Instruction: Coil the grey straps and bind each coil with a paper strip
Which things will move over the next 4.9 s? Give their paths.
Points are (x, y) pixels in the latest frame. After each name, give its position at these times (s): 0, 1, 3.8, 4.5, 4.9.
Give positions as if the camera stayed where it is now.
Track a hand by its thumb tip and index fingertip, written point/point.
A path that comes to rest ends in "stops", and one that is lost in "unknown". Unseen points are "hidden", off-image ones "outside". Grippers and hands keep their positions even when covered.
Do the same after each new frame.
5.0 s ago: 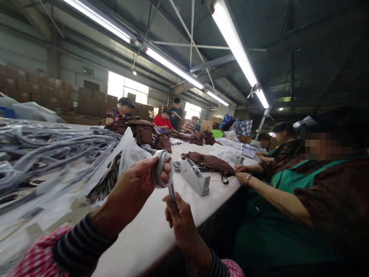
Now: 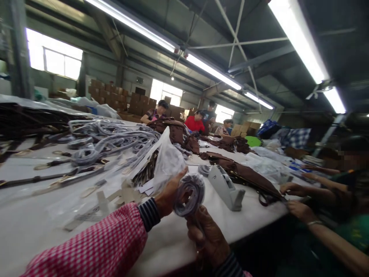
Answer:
grey strap in plastic sleeve: (189, 195) (187, 209) hidden (194, 202) (189, 209)
paper strip: hidden hidden (192, 206) (191, 194) (192, 205)
right hand: (196, 207)/(190, 210) (193, 216)/(188, 212) (200, 235)/(198, 244) (203, 220)/(198, 228) (196, 214)/(196, 216)

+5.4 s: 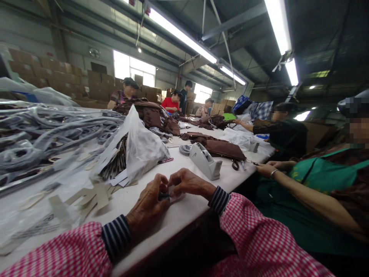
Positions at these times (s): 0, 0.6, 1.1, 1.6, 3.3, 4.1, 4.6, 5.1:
grey strap in plastic sleeve: (165, 192) (169, 187) (167, 188) (164, 187) (169, 185) (164, 176) (161, 175) (165, 175)
paper strip: (171, 191) (177, 196) (172, 195) (169, 190) (171, 189) (164, 178) stops
left hand: (169, 198)/(168, 187) (174, 201)/(177, 199) (174, 199)/(171, 202) (170, 192)/(167, 198) (170, 189)/(167, 194) (163, 177)/(160, 185) (160, 175)/(158, 183) (160, 176)/(158, 184)
right hand: (173, 196)/(170, 190) (173, 195)/(173, 196) (174, 191)/(174, 193) (173, 193)/(172, 193) (219, 158)/(220, 159) (219, 170)/(224, 172) (178, 178)/(181, 184) (164, 178)/(169, 183)

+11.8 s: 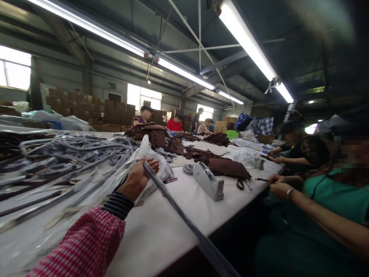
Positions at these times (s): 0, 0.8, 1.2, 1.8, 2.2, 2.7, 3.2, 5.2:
grey strap in plastic sleeve: (176, 208) (226, 215) (236, 238) (218, 206) (220, 211) (220, 214) (218, 214) (255, 237)
left hand: (148, 155)/(156, 156) (232, 230)/(235, 229) (245, 263)/outside (224, 214)/(224, 232) (228, 222)/(228, 244) (226, 222)/(224, 244) (227, 221)/(229, 226) (243, 274)/(245, 248)

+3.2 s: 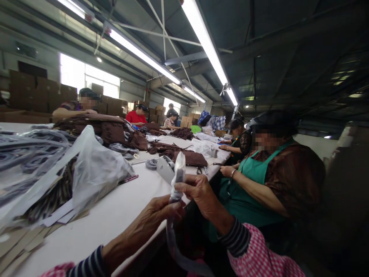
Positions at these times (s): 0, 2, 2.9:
grey strap in plastic sleeve: (174, 202) (202, 212) (186, 202)
left hand: (181, 205)/(184, 209) (192, 245)/(197, 223) (186, 210)/(187, 222)
right hand: (175, 183)/(182, 192) (206, 190)/(208, 200) (192, 186)/(192, 200)

